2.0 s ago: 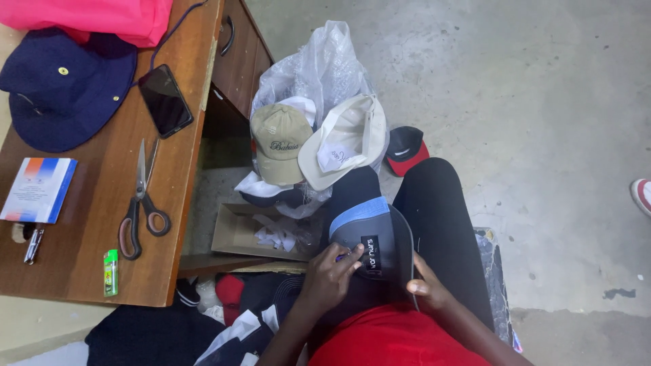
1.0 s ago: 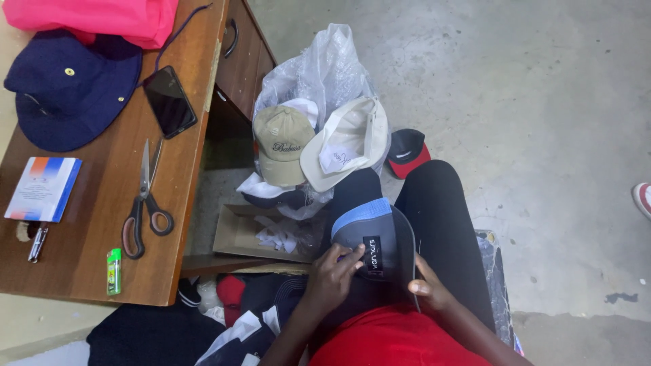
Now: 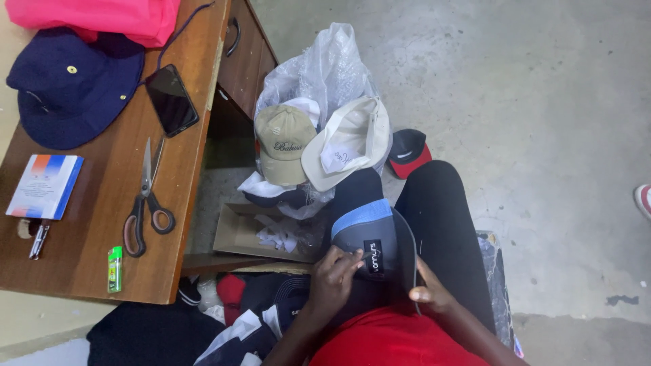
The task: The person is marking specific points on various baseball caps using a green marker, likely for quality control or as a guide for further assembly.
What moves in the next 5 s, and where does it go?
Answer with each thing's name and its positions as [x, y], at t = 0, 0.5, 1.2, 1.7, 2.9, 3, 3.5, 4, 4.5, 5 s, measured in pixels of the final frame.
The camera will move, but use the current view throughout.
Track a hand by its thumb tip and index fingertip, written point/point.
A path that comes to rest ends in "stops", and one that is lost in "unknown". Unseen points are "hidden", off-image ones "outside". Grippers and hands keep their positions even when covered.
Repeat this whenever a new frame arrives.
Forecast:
right hand: [410, 292]/[393, 246] [407, 296]/[388, 248] [397, 296]/[396, 249] [386, 302]/[383, 254] [418, 279]/[398, 246] [421, 275]/[404, 247] [414, 279]/[398, 242] [412, 283]/[400, 241] [412, 289]/[396, 241] [411, 296]/[396, 249]

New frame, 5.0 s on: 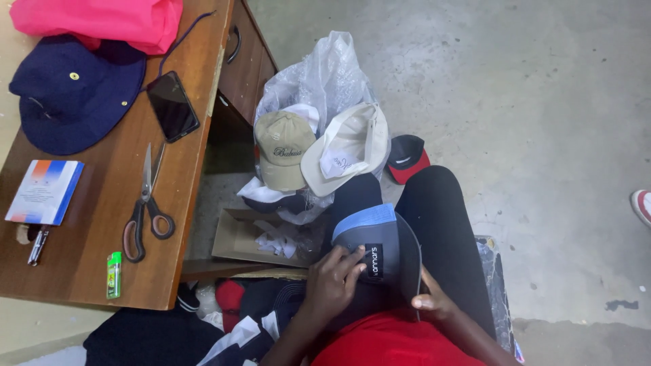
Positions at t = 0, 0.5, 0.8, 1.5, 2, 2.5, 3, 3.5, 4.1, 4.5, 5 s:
right hand: [412, 300]/[397, 253] [413, 303]/[396, 252] [413, 303]/[398, 255] [411, 306]/[396, 253] [412, 307]/[399, 251] [415, 303]/[396, 251] [415, 248]/[395, 239] [412, 245]/[395, 227] [411, 244]/[394, 226] [412, 244]/[392, 224] [408, 247]/[395, 223]

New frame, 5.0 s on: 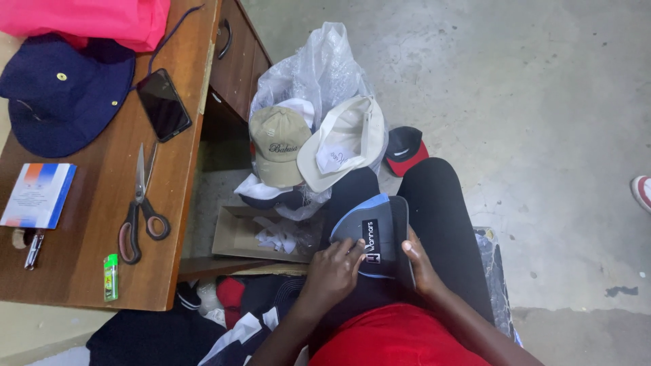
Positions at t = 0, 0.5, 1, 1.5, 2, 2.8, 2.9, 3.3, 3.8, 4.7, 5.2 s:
gray and blue baseball cap: [374, 238] [376, 238] [375, 240] [375, 241] [374, 243] [374, 242] [375, 244] [393, 247] [387, 237] [401, 224] [402, 226]
green lighter: [111, 277] [111, 277] [111, 277] [111, 277] [111, 277] [111, 277] [111, 277] [111, 277] [110, 263] [365, 254] [370, 247]
left hand: [363, 257]/[362, 240] [364, 251]/[366, 236] [361, 259]/[365, 245] [362, 256]/[367, 244] [359, 257]/[364, 254] [349, 260]/[367, 247] [349, 263]/[368, 247] [231, 235]/[221, 236] [129, 264]/[108, 263] [366, 255]/[374, 259] [359, 235]/[370, 256]
right hand: [404, 242]/[391, 216] [413, 225]/[389, 222] [412, 219]/[379, 222] [415, 220]/[381, 222] [409, 209]/[383, 223] [412, 224]/[378, 227] [412, 227]/[386, 228] [433, 250]/[413, 242] [425, 275]/[411, 245] [413, 283]/[408, 247] [406, 295]/[408, 261]

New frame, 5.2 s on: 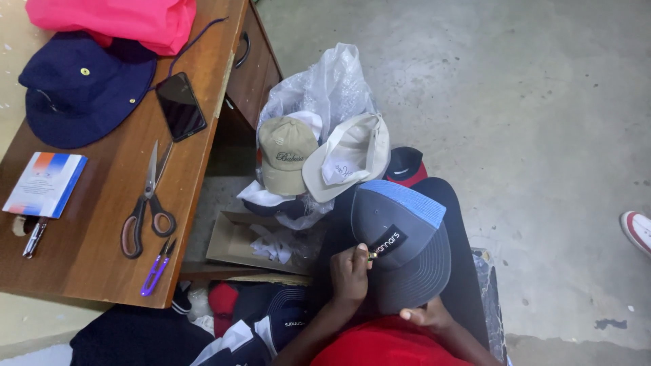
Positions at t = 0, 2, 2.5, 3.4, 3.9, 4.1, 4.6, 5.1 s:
gray and blue baseball cap: [401, 242] hidden hidden [425, 251] [402, 247] [419, 241] [446, 238] [437, 235]
green lighter: [371, 257] [390, 254] [396, 258] [369, 251] [333, 245] [370, 263] [396, 245] hidden
left hand: [360, 245]/[369, 267] [380, 241]/[385, 263] [385, 243]/[388, 264] [379, 257]/[379, 259] [327, 237]/[344, 256] [364, 244]/[368, 274] [390, 233]/[391, 257] [390, 228]/[389, 252]

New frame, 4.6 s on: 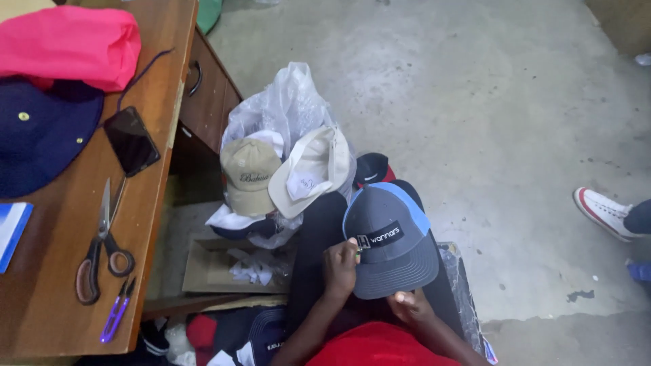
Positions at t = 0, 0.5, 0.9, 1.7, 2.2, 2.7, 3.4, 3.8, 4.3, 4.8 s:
gray and blue baseball cap: [390, 240] [388, 237] [387, 238] [243, 283] outside stops
green lighter: [357, 252] hidden hidden [286, 285] [309, 236] [278, 208] [335, 264] [367, 310] stops
white embroidered baseball cap: [310, 170] [310, 170] [310, 170] [310, 170] [310, 170] [307, 172] [378, 236] [378, 233] [384, 236] [363, 231]
left hand: [352, 241]/[356, 264] [353, 236]/[355, 259] [355, 240]/[355, 257] [282, 297]/[280, 291] [320, 240]/[307, 225] [302, 197]/[293, 204] [347, 265]/[346, 266] [361, 314]/[365, 307] [387, 301]/[389, 281] [129, 307]/[96, 307]
right hand: [396, 293]/[390, 259] [392, 294]/[391, 260] [376, 298]/[380, 268] [353, 288]/[343, 273] [349, 276]/[343, 271] [366, 263]/[356, 251] [406, 274]/[385, 241] [406, 273]/[392, 246] [421, 266]/[407, 249] [422, 278]/[399, 261]

